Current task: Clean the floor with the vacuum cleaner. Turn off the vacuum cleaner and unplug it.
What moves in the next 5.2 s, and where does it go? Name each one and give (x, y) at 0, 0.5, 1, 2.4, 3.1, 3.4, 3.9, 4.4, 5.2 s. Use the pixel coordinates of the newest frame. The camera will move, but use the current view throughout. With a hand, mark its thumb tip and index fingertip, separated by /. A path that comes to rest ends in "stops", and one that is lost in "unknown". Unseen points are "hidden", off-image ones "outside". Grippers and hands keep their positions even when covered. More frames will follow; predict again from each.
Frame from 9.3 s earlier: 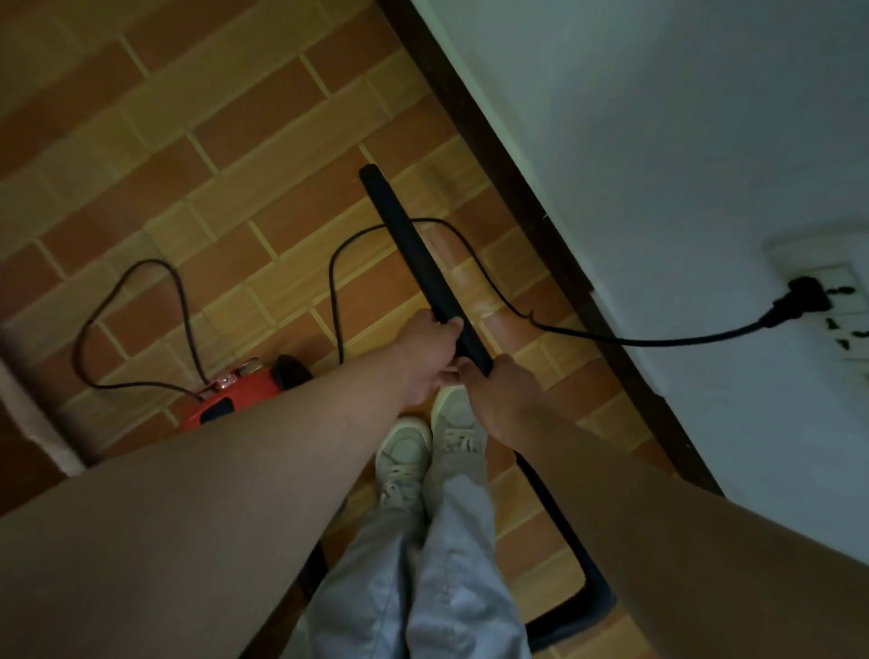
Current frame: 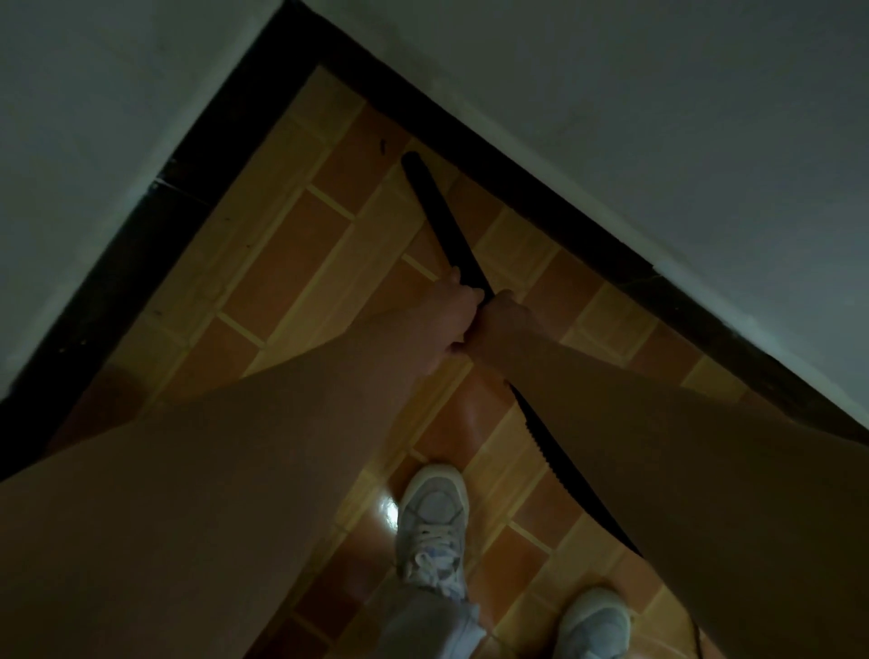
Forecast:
black vacuum wand with hose: (471, 276) (451, 272) (528, 372) outside outside outside outside outside outside
right hand: (458, 338)/(477, 327) (440, 328)/(458, 319) (531, 393)/(559, 394) outside outside outside outside outside outside

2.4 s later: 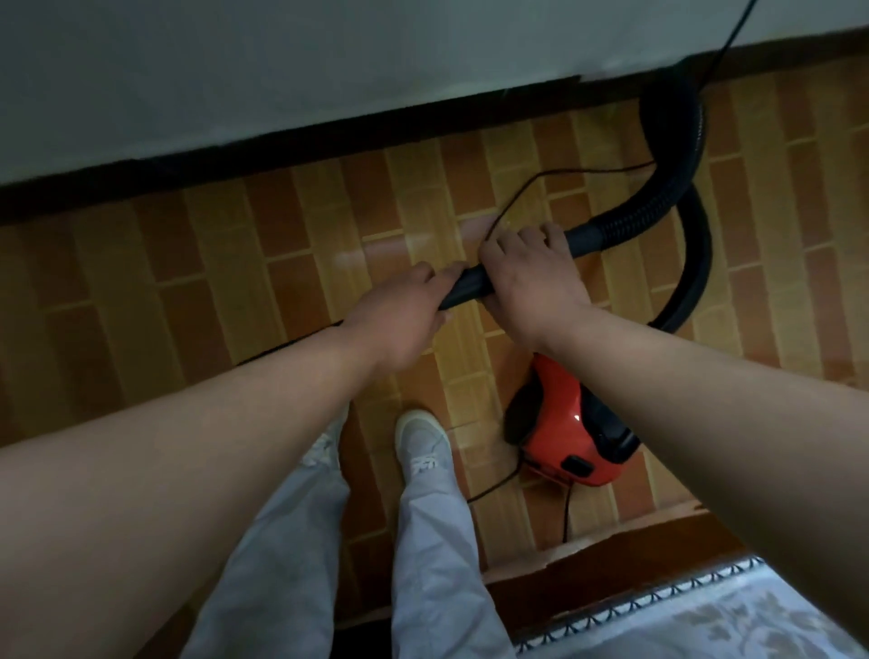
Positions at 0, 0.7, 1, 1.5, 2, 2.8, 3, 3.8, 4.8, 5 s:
red and black vacuum cleaner body: (568, 421) (568, 421) (568, 421) (582, 402) (587, 388) (628, 396) stops
black vacuum wand with hose: (468, 285) (519, 280) (532, 282) (538, 294) (562, 300) (557, 314) (554, 324) (561, 354) stops
left hand: (448, 308)/(463, 257) (495, 298)/(514, 258) (511, 299)/(530, 263) (533, 309)/(550, 272) (556, 315)/(575, 290) (547, 330)/(559, 313) (547, 340)/(561, 323) (554, 371)/(572, 349) stops
right hand: (485, 287)/(496, 262) (629, 334)/(664, 298) (649, 384)/(689, 370) (659, 398)/(662, 403) (664, 390)/(661, 401) (584, 429)/(664, 434) (571, 424)/(653, 423) (558, 411)/(650, 418) stops

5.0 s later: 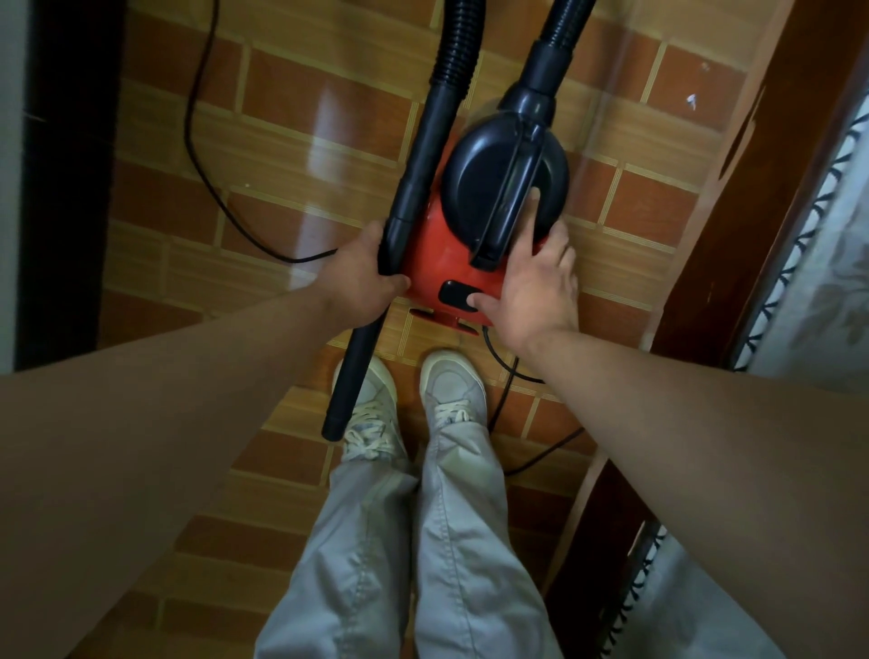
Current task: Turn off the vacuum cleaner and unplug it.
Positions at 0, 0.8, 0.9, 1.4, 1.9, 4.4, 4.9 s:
black vacuum wand with hose: (394, 251) (356, 255) (344, 259) (287, 293) (233, 310) hidden hidden
left hand: (409, 280)/(403, 230) (372, 278)/(364, 229) (363, 285)/(356, 236) (304, 315)/(303, 259) (257, 336)/(257, 251) unknown
right hand: (471, 295)/(542, 190) (478, 295)/(539, 187) (481, 295)/(538, 190) (466, 271)/(531, 154) (337, 250)/(230, 138) unknown

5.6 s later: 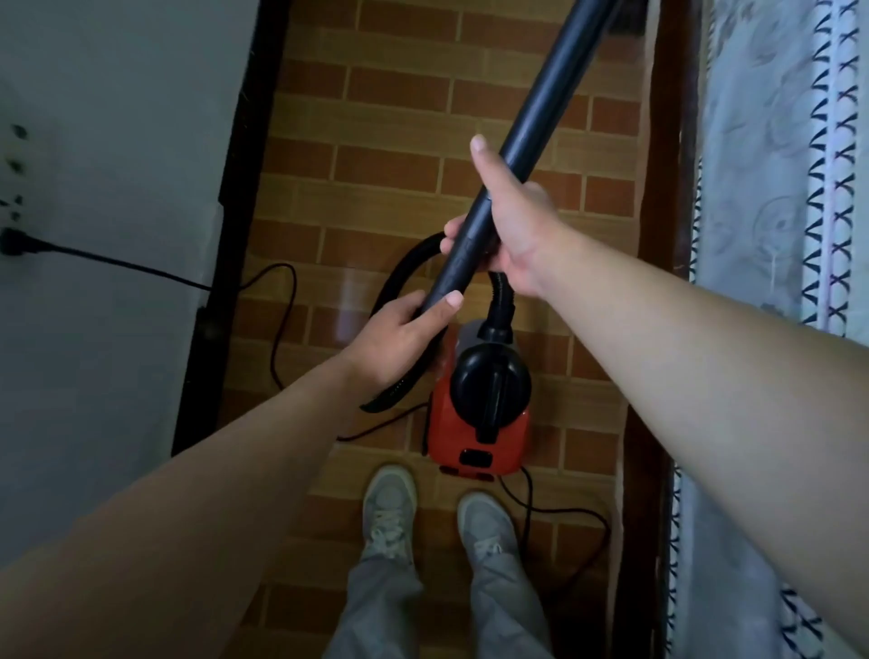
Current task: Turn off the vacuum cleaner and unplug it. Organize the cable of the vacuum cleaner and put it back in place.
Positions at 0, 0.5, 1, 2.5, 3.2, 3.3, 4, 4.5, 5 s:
red and black vacuum cleaner body: (479, 404) (479, 404) (465, 399) (456, 396) (384, 355) stops
black vacuum wand with hose: (516, 163) (469, 239) (499, 283) (468, 264) (346, 221) (346, 221) (338, 220) stops
black power cord with plug: (282, 326) (282, 326) (282, 326) (282, 326) (282, 326) (282, 326) (136, 285) (154, 281) (157, 269)
left hand: (462, 296)/(446, 329) (457, 354)/(460, 367) (456, 418)/(449, 434) (380, 372)/(378, 371) (230, 320)/(220, 314) (210, 313)/(196, 309) (42, 248)/(76, 246) (58, 249)/(77, 247) (56, 244)/(78, 242)
right hand: (470, 142)/(474, 184) (441, 285)/(454, 295) (452, 362)/(473, 368) (435, 365)/(464, 335) (351, 325)/(371, 289) (348, 326)/(371, 287) stops

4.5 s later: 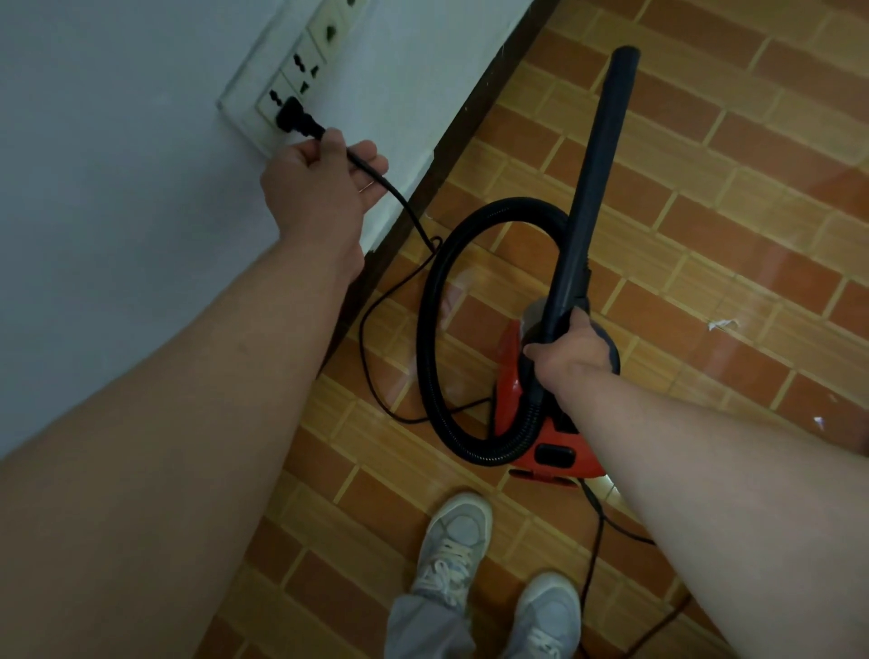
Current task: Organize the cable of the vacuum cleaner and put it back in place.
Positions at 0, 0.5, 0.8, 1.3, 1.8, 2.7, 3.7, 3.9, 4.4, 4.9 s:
red and black vacuum cleaner body: (553, 394) (552, 393) (551, 393) (552, 396) (607, 428) (658, 420) stops
black vacuum wand with hose: (581, 224) (581, 223) (579, 224) (591, 224) (706, 298) (783, 316) (631, 319) (631, 319) (631, 319) hidden
black power cord with plug: (414, 220) (428, 210) (433, 214) (444, 324) (472, 437) (514, 552) (530, 517) (533, 540) (491, 560) (490, 543)
left hand: (332, 145)/(345, 150) (336, 138)/(354, 145) (391, 170)/(401, 173) (439, 274)/(447, 278) (490, 373)/(497, 381) (544, 490)/(551, 497) (578, 477)/(576, 488) (576, 506)/(574, 519) (487, 512)/(497, 505) (448, 508)/(434, 486)
right hand: (525, 343)/(569, 310) (528, 344)/(575, 309) (525, 344)/(569, 311) (543, 354)/(582, 318) (617, 388)/(647, 369) (691, 377)/(722, 363) (706, 475)/(730, 471) (601, 558)/(588, 554) (567, 560)/(558, 554) (571, 545)/(565, 545)

